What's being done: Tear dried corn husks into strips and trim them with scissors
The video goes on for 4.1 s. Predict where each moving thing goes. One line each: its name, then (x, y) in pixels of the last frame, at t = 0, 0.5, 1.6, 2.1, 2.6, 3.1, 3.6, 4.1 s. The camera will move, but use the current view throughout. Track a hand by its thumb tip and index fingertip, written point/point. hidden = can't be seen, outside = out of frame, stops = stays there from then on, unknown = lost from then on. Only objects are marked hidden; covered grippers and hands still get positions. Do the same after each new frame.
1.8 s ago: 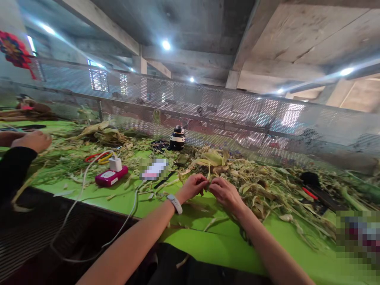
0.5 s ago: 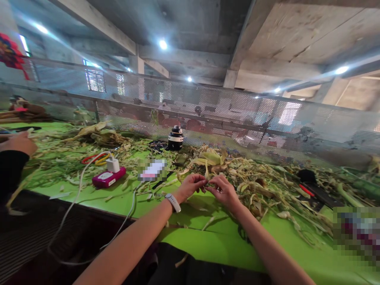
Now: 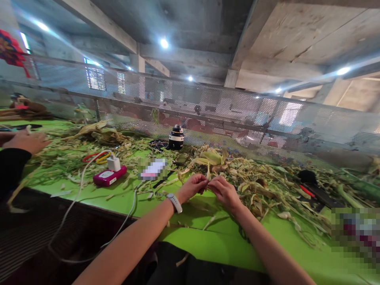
right hand: (209, 187)/(206, 186) (211, 181)/(210, 184) (213, 181)/(214, 174) (212, 181)/(215, 177) (212, 182)/(214, 180) (212, 184)/(209, 181) (212, 184)/(207, 184) (213, 181)/(211, 183)

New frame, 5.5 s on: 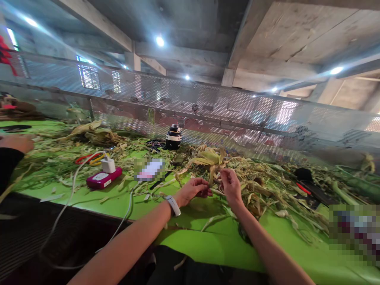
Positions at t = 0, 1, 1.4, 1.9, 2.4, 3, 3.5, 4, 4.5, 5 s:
thin dried corn husk strip: (214, 190) (209, 180) (209, 180) (209, 180) (206, 180) (208, 180) (208, 179) (210, 180) (210, 182) (207, 179)
left hand: (212, 186)/(208, 185) (211, 183)/(207, 181) (211, 185)/(208, 180) (209, 183)/(205, 180) (204, 180)/(201, 178) (206, 182)/(205, 180) (209, 183)/(207, 181) (212, 186)/(208, 184) (212, 188)/(210, 187) (208, 182)/(204, 181)
right hand: (219, 174)/(217, 176) (210, 184)/(210, 185) (210, 185)/(211, 185) (209, 183)/(209, 184) (211, 183)/(210, 180) (209, 183)/(206, 184) (210, 181)/(210, 177) (210, 179)/(213, 180) (210, 181)/(212, 187) (210, 184)/(208, 184)

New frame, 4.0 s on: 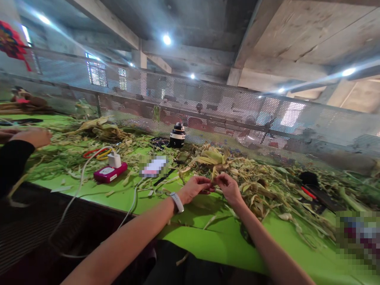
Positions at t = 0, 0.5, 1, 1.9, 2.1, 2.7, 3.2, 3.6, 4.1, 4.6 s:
right hand: (214, 179)/(216, 180) (213, 180)/(215, 187) (213, 183)/(211, 183) (212, 181)/(214, 179) (213, 181)/(212, 178) (213, 183)/(209, 183) (214, 183)/(210, 184) (213, 182)/(213, 174) (214, 182)/(211, 183) (214, 180)/(214, 183)

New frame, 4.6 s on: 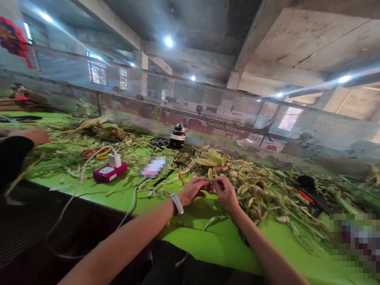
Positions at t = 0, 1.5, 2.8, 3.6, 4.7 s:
right hand: (213, 182)/(213, 184) (211, 182)/(213, 190) (213, 180)/(214, 191) (209, 183)/(212, 192) (210, 184)/(210, 178)

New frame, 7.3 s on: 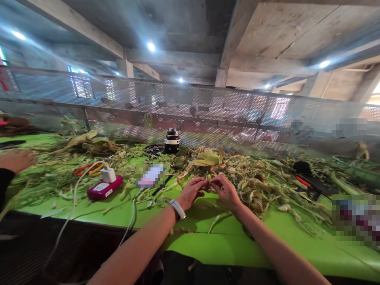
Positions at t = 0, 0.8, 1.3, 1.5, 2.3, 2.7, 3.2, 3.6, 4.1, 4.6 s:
left hand: (209, 182)/(207, 184) (212, 183)/(210, 185) (211, 180)/(209, 184) (212, 182)/(210, 185) (211, 182)/(211, 183) (212, 181)/(211, 185) (214, 184)/(212, 188) (213, 183)/(210, 186) (192, 176)/(193, 175) (192, 182)/(191, 185)
right hand: (211, 184)/(210, 184) (211, 181)/(212, 184) (210, 182)/(212, 183) (210, 182)/(211, 183) (212, 180)/(212, 185) (213, 178)/(216, 185) (210, 183)/(216, 192) (210, 183)/(214, 191) (217, 175)/(217, 182) (217, 175)/(218, 183)

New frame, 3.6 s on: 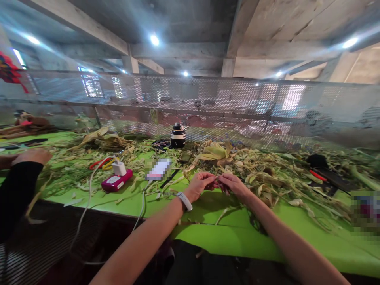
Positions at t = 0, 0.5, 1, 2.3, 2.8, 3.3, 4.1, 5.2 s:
left hand: (219, 177)/(216, 180) (199, 169)/(200, 169) (198, 175)/(198, 178) (216, 178)/(215, 173) (218, 179)/(215, 176) (215, 178)/(215, 178) (222, 180)/(217, 180) (218, 179)/(214, 173)
right hand: (217, 177)/(221, 185) (223, 169)/(224, 176) (224, 168)/(225, 176) (218, 173)/(221, 180) (218, 174)/(217, 180) (216, 175)/(216, 183) (221, 170)/(221, 174) (217, 178)/(214, 181)

